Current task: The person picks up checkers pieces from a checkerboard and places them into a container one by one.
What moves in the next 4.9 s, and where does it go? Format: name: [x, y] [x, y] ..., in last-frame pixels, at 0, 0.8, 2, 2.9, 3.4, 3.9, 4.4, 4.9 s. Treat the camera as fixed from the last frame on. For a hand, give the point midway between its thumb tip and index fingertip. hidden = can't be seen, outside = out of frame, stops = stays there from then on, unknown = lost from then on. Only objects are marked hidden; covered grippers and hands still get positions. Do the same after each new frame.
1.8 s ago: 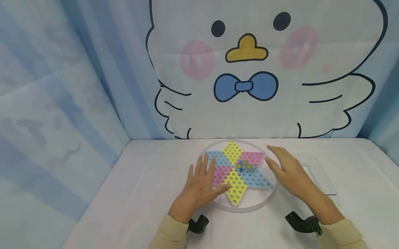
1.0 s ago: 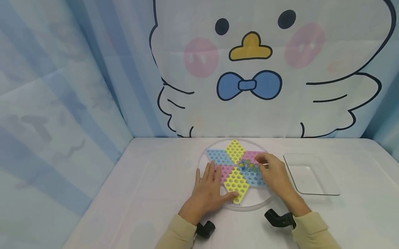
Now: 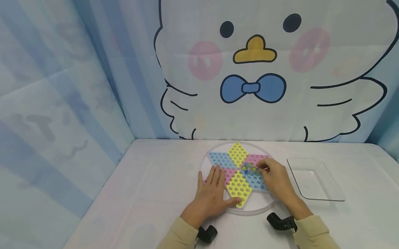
clear glass marble: [259, 169] [261, 167] [270, 158] [298, 158] [297, 164] [297, 169] [294, 171] [298, 185]
right hand: [259, 166] [260, 164] [271, 156] [298, 153] [296, 160] [295, 165] [293, 170] [293, 163]

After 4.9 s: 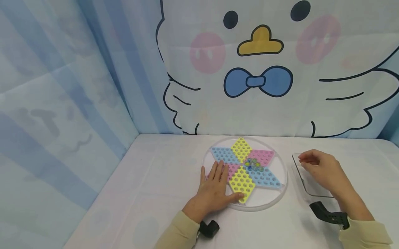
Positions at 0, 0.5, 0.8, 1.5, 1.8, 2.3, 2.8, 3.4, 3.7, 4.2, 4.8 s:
clear glass marble: [304, 182] [308, 198] stops
bluish glass marble: [261, 169] [261, 169] [261, 169] [261, 169] [261, 169] [261, 168] [261, 168] [261, 168] [261, 167] [262, 164] [266, 159]
right hand: [299, 160] [296, 151] [286, 151] [265, 161] [262, 163] [263, 165] [262, 166] [261, 167] [261, 166] [263, 164] [266, 158]

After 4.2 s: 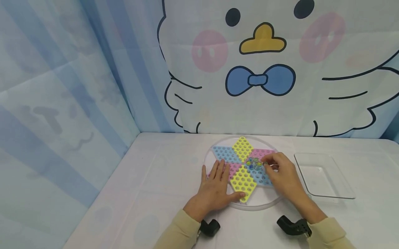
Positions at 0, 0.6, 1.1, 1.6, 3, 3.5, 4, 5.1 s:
bluish glass marble: [264, 163] [267, 159] [278, 154] [291, 151] [310, 157] [309, 164] [309, 169] [308, 180]
right hand: [265, 163] [268, 157] [279, 152] [291, 148] [309, 152] [308, 162] [307, 167] [306, 152]

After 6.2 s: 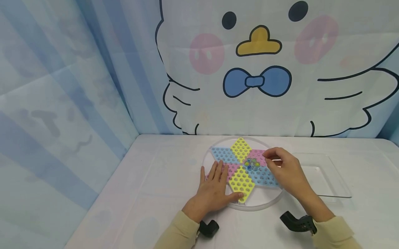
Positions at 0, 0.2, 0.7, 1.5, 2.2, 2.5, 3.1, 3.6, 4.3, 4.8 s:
yellow glass marble: [257, 165] [257, 165] [257, 164] [257, 163] [257, 163] [257, 162] [259, 160] [260, 156] [272, 151] [287, 150]
right hand: [266, 157] [262, 159] [258, 161] [258, 162] [258, 162] [258, 161] [260, 159] [261, 155] [271, 149] [287, 148]

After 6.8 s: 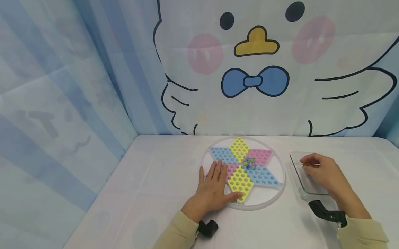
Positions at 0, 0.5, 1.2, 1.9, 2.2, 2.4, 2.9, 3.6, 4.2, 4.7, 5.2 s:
yellow glass marble: [304, 165] [303, 168] [305, 187] stops
pale glass marble: [254, 167] [254, 167] [254, 167] [254, 167] [254, 167] [254, 167] [254, 167] [254, 167] [252, 167] [254, 166] [264, 159]
right hand: [302, 164] [302, 167] [300, 163] [289, 150] [280, 150] [275, 151] [263, 158] [255, 164] [253, 167] [254, 164] [264, 157]

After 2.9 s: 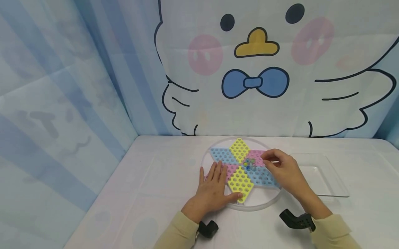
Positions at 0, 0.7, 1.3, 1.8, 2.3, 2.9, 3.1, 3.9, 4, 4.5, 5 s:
pale glass marble: [254, 169] [254, 169] [252, 168] [254, 166] [264, 159] [273, 155] [278, 154] [299, 151] [301, 151] [313, 153] [312, 159]
right hand: [263, 158] [255, 164] [253, 167] [255, 165] [264, 157] [273, 153] [278, 151] [299, 146] [301, 146] [313, 149] [310, 154]

